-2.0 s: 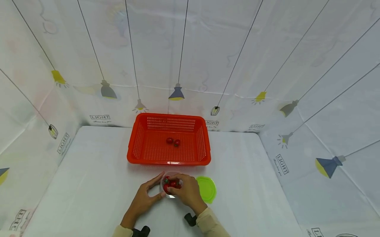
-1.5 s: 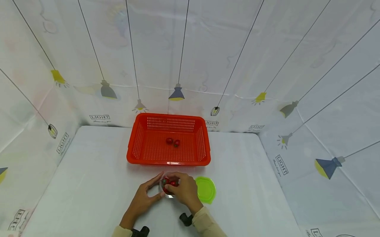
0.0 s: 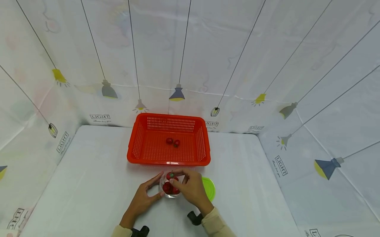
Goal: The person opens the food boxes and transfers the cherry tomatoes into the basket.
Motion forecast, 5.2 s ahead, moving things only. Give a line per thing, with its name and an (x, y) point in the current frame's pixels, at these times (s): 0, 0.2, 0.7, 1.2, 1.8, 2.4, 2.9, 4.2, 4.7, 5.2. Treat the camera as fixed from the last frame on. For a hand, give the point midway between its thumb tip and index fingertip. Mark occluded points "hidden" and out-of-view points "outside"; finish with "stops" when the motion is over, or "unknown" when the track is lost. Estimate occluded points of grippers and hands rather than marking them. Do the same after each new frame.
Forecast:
red cherry tomato: (170, 176) (171, 171) (172, 151) (173, 140) (170, 135) (166, 134) (164, 133) (166, 138) (167, 140) (157, 154)
right hand: (176, 175) (177, 170) (177, 152) (178, 141) (175, 136) (171, 135) (170, 135) (170, 140) (171, 141) (174, 135)

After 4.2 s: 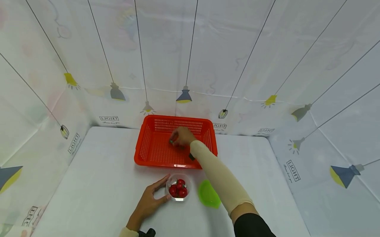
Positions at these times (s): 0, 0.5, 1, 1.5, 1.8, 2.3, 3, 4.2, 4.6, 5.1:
red cherry tomato: (171, 142) (172, 143) (160, 159) stops
right hand: (177, 142) (178, 143) (180, 137) (181, 139) (183, 148) (190, 170) (187, 188) (182, 193) (180, 192) (182, 189)

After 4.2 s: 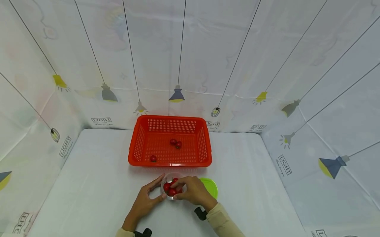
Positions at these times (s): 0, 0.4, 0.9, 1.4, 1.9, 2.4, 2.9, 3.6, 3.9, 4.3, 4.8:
red cherry tomato: (173, 192) (170, 191) (171, 189) (172, 182) (175, 165) (181, 145) (181, 135) (176, 132) (173, 134) (173, 139) (173, 142)
right hand: (177, 192) (175, 191) (178, 187) (178, 181) (182, 165) (188, 145) (188, 134) (183, 131) (180, 133) (180, 136) (180, 140)

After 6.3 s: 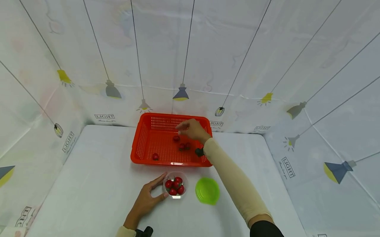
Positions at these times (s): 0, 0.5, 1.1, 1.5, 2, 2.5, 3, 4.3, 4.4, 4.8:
red cherry tomato: (169, 184) (169, 184) (169, 184) (169, 184) (169, 184) (169, 187) (171, 188) (180, 170) (181, 167) (183, 154)
right hand: (182, 131) (180, 137) (182, 166) (180, 176) (178, 181) (176, 185) (175, 188) (185, 170) (186, 166) (187, 153)

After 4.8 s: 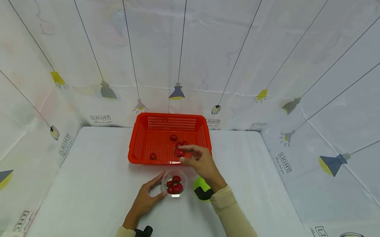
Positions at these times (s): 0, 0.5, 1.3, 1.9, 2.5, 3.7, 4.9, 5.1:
red cherry tomato: (180, 153) (178, 140) (171, 134) (170, 136) (173, 141) stops
right hand: (184, 152) (183, 140) (175, 134) (176, 136) (178, 140) (179, 132) (182, 174) (183, 176)

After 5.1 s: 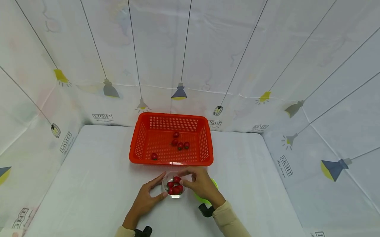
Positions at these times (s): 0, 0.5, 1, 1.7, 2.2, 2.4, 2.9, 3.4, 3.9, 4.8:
right hand: (184, 177) (185, 182) (184, 186) (180, 187) (178, 188) stops

